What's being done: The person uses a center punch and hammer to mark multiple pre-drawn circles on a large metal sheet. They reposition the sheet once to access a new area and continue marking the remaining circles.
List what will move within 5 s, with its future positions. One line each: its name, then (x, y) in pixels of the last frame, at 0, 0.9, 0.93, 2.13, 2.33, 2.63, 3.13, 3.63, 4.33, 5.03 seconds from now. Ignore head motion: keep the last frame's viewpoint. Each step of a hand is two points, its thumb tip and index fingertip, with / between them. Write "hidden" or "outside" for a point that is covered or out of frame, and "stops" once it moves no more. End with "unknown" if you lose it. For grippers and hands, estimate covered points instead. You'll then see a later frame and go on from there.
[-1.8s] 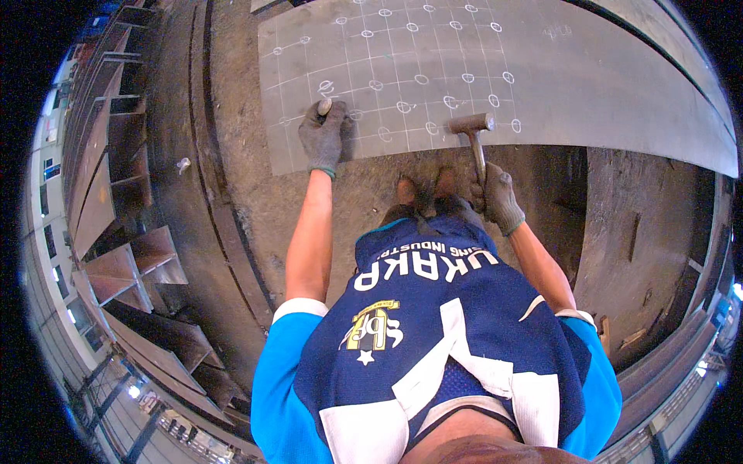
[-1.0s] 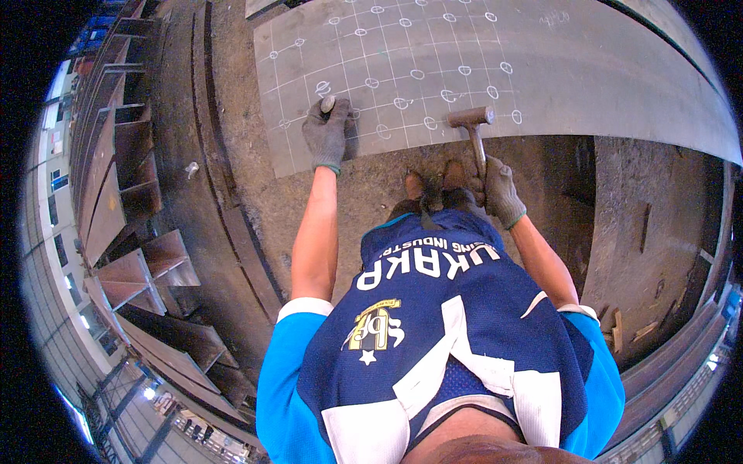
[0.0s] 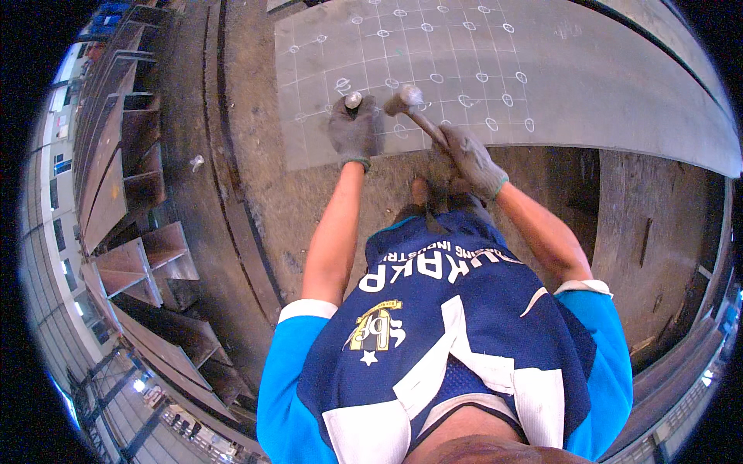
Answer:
steel center punch: (353, 102) (334, 113) (333, 114) (350, 102) (353, 103) (364, 99) (323, 119) (347, 123) (377, 116) (375, 116)
metal hammer: (419, 116) (464, 132) (469, 136) (475, 145) (436, 123) (394, 76) (479, 147) (501, 152) (496, 151) (495, 150)
left hand: (371, 98)/(360, 98) (351, 104)/(346, 106) (350, 106)/(345, 108) (366, 101)/(358, 99) (371, 103)/(361, 99) (379, 104)/(369, 99) (341, 112)/(332, 112) (360, 120)/(359, 118) (396, 117)/(391, 117) (394, 117)/(386, 116)
right hand: (440, 139)/(440, 141) (473, 149)/(472, 162) (479, 156)/(477, 170) (485, 166)/(480, 174) (454, 141)/(455, 141) (408, 98)/(410, 99) (488, 169)/(482, 181) (504, 178)/(493, 188) (500, 173)/(493, 186) (501, 172)/(495, 187)

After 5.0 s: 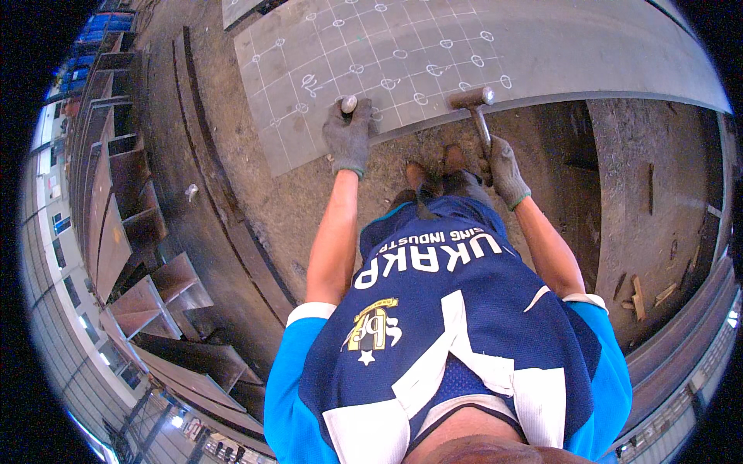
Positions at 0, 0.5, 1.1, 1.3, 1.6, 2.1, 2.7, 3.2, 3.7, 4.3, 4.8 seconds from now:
steel center punch: (348, 106) (351, 104) (370, 103) (350, 103) (341, 89) (367, 71) (359, 74) (361, 76) (371, 78) (364, 77) (368, 52)
metal hammer: (477, 116) (435, 119) (408, 97) (453, 99) (489, 110) (490, 112) (485, 112) (482, 112) (388, 5) (469, 67) (518, 94)
left hand: (367, 102)/(359, 103) (368, 102)/(360, 103) (382, 107)/(366, 99) (367, 100)/(357, 98) (358, 86)/(352, 88) (382, 69)/(378, 74) (380, 70)/(373, 74) (380, 72)/(371, 75) (393, 77)/(372, 75) (378, 76)/(366, 78) (383, 48)/(377, 53)
right hand: (489, 137)/(485, 154) (454, 141)/(456, 136) (439, 100)/(446, 93) (470, 119)/(472, 131) (496, 137)/(489, 150) (494, 140)/(486, 149) (493, 136)/(483, 149) (494, 132)/(486, 150) (416, 38)/(413, 50) (491, 87)/(486, 100) (529, 118)/(524, 130)

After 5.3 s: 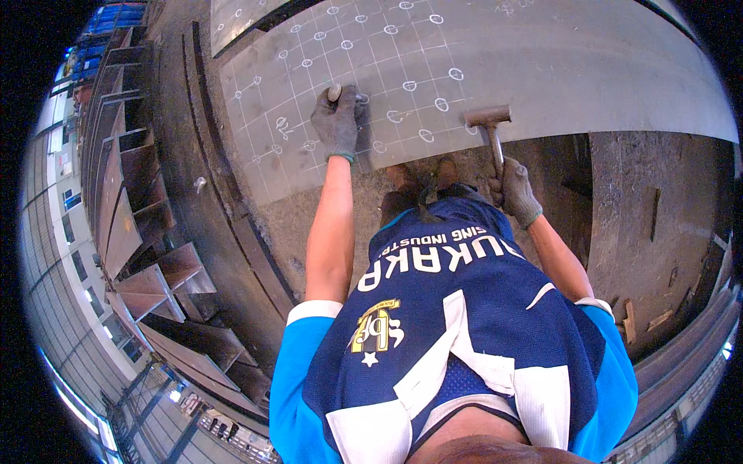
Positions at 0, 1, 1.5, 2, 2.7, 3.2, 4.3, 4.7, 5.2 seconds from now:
steel center punch: (334, 93) (332, 95) (341, 93) (351, 91) (341, 137) (348, 146) (364, 146) (374, 143) (318, 141)
metal hammer: (492, 135) (486, 132) (365, 93) (388, 82) (491, 138) (487, 136) (374, 88) (421, 139) (503, 147)
left hand: (348, 90)/(342, 91) (348, 90)/(341, 92) (361, 92)/(345, 91) (365, 92)/(351, 88) (354, 134)/(349, 132) (365, 140)/(359, 138) (384, 145)/(370, 140) (385, 148)/(365, 138) (333, 134)/(329, 135)
right hand: (500, 158)/(494, 171) (498, 155)/(491, 167) (400, 102)/(405, 112) (422, 86)/(426, 84) (504, 159)/(499, 174) (500, 158)/(494, 173) (405, 110)/(402, 126) (448, 156)/(454, 159) (512, 167)/(507, 182)

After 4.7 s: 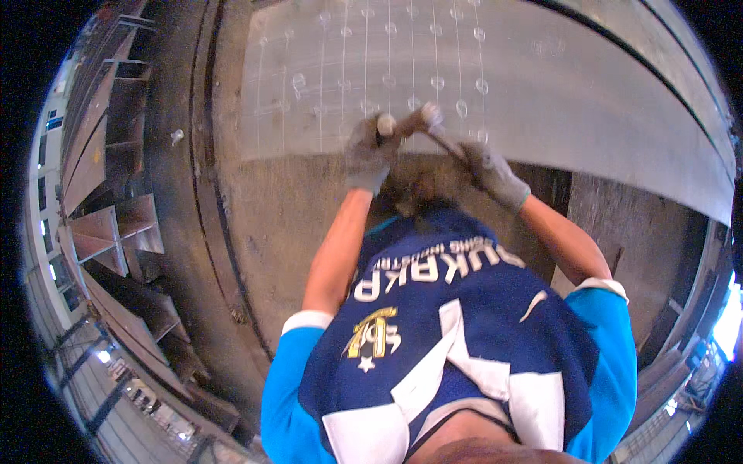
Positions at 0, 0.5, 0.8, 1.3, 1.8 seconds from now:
steel center punch: (385, 126) (334, 106) (380, 90) (357, 116) (365, 114)
metal hammer: (434, 135) (504, 165) (499, 164) stops
left hand: (395, 134)/(378, 119) (351, 103)/(346, 103) (394, 93)/(387, 89) (375, 117)/(370, 112) (381, 116)/(373, 112)
right hand: (457, 157)/(459, 162) (509, 185)/(500, 198) (505, 185)/(495, 197) stops

